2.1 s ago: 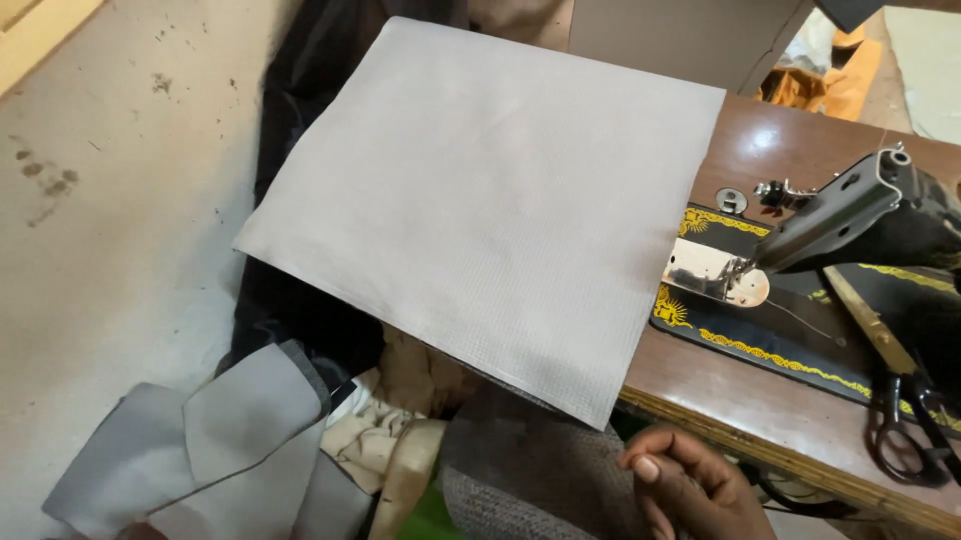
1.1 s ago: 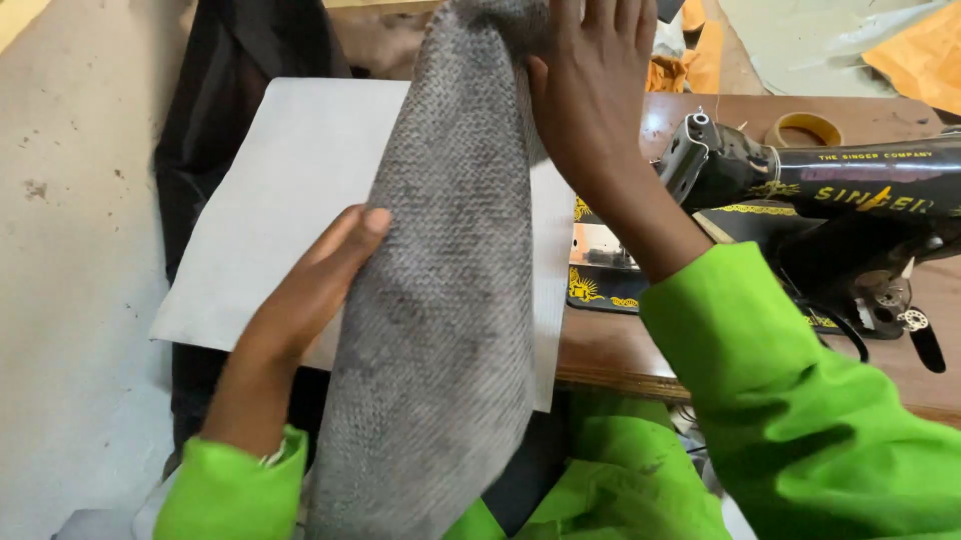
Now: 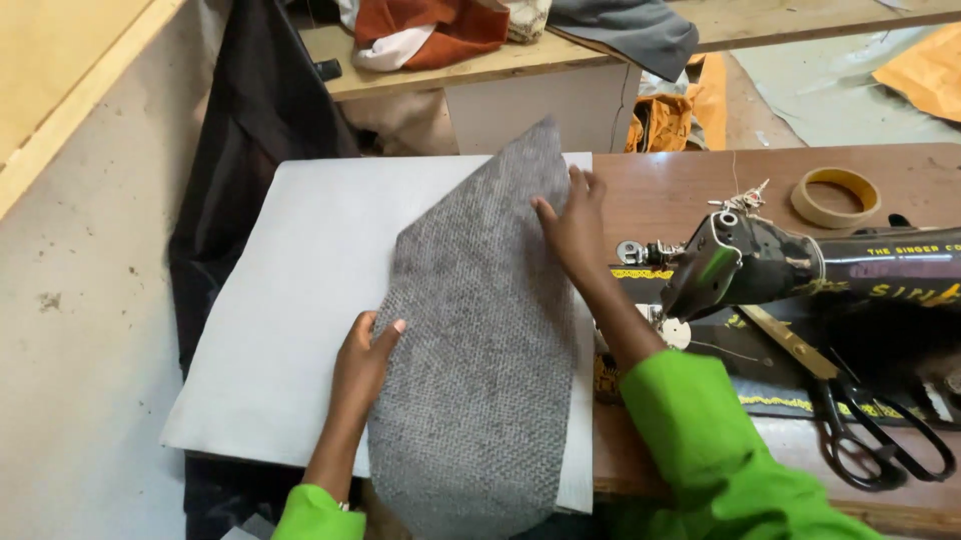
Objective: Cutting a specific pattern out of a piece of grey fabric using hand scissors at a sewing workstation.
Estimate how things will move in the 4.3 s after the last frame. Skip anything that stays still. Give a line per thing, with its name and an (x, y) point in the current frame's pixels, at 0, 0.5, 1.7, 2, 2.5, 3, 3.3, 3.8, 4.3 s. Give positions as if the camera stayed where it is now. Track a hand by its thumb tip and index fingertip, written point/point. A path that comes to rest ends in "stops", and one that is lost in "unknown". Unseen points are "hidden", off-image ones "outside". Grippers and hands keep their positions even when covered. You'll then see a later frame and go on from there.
dark grey woven fabric pattern piece: (475, 333) (477, 330) (490, 303) (491, 301) (489, 298) (491, 303) stops
left hand: (403, 324)/(396, 318) (411, 327)/(406, 317) (399, 345)/(401, 317) stops
right hand: (535, 201)/(573, 168) (533, 224)/(542, 219) (574, 236)/(588, 203) (567, 249)/(582, 214) (566, 246)/(576, 215) (572, 249)/(580, 216) (584, 246)/(586, 210) (575, 289)/(570, 268) (493, 309)/(510, 261)

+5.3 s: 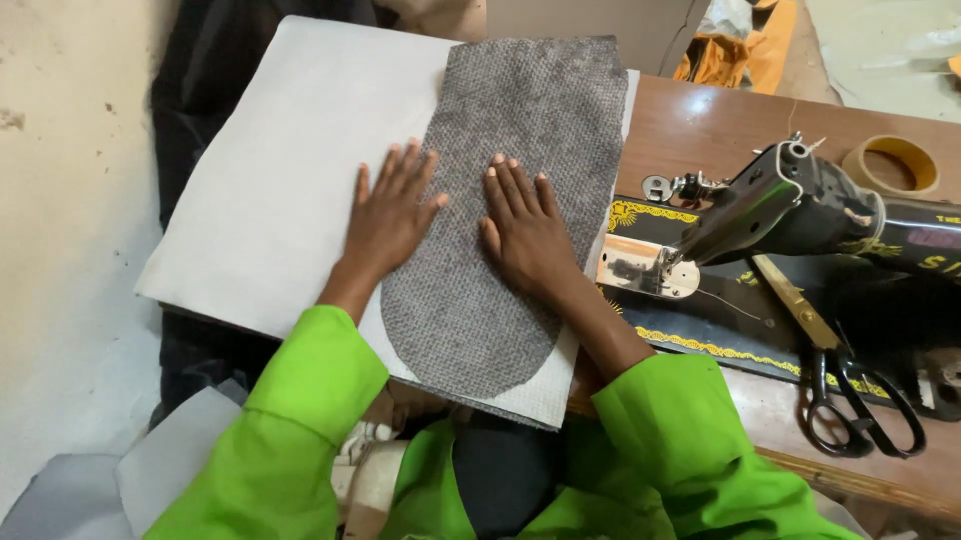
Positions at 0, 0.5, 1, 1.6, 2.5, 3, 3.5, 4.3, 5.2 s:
dark grey woven fabric pattern piece: (506, 214) (506, 214) (506, 214) (506, 214) (491, 246) (484, 253) (486, 256) (495, 235) (495, 235)
left hand: (448, 194)/(433, 154) (490, 275)/(467, 230) (492, 281)/(473, 223) (495, 275)/(460, 221) (473, 321)/(442, 259) (470, 314)/(438, 257) (470, 314)/(438, 257) (467, 310)/(439, 255) (442, 284)/(451, 252)
right hand: (481, 222)/(488, 173) (486, 213)/(490, 168) (447, 301)/(416, 244) (463, 123)/(468, 80) (447, 139)/(465, 116) (494, 132)/(496, 125) (524, 110)/(528, 116) (488, 106)/(504, 67) (465, 218)/(484, 157)

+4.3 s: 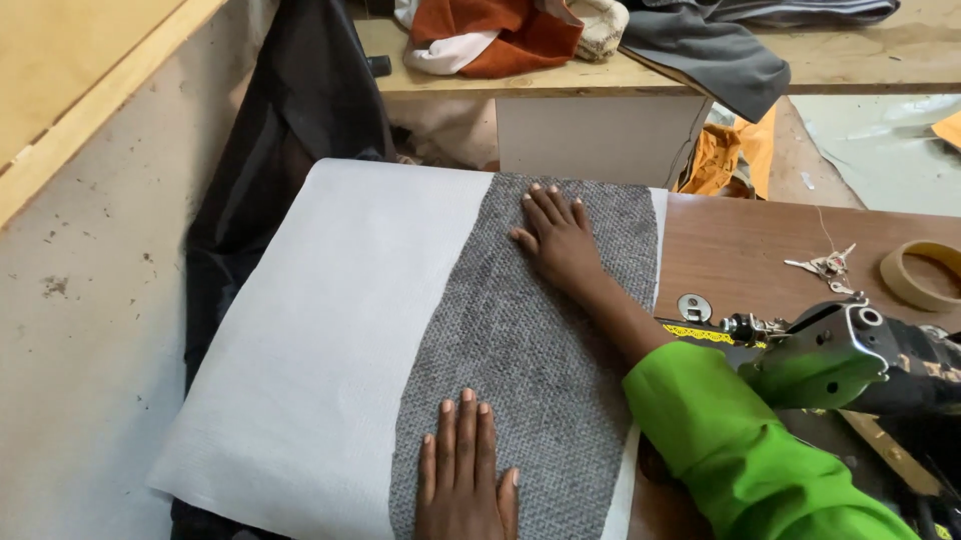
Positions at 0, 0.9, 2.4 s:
left hand: (517, 465)/(484, 407) (490, 443)/(497, 402) outside
right hand: (514, 232)/(526, 194) (505, 356)/(519, 292) outside/(573, 506)

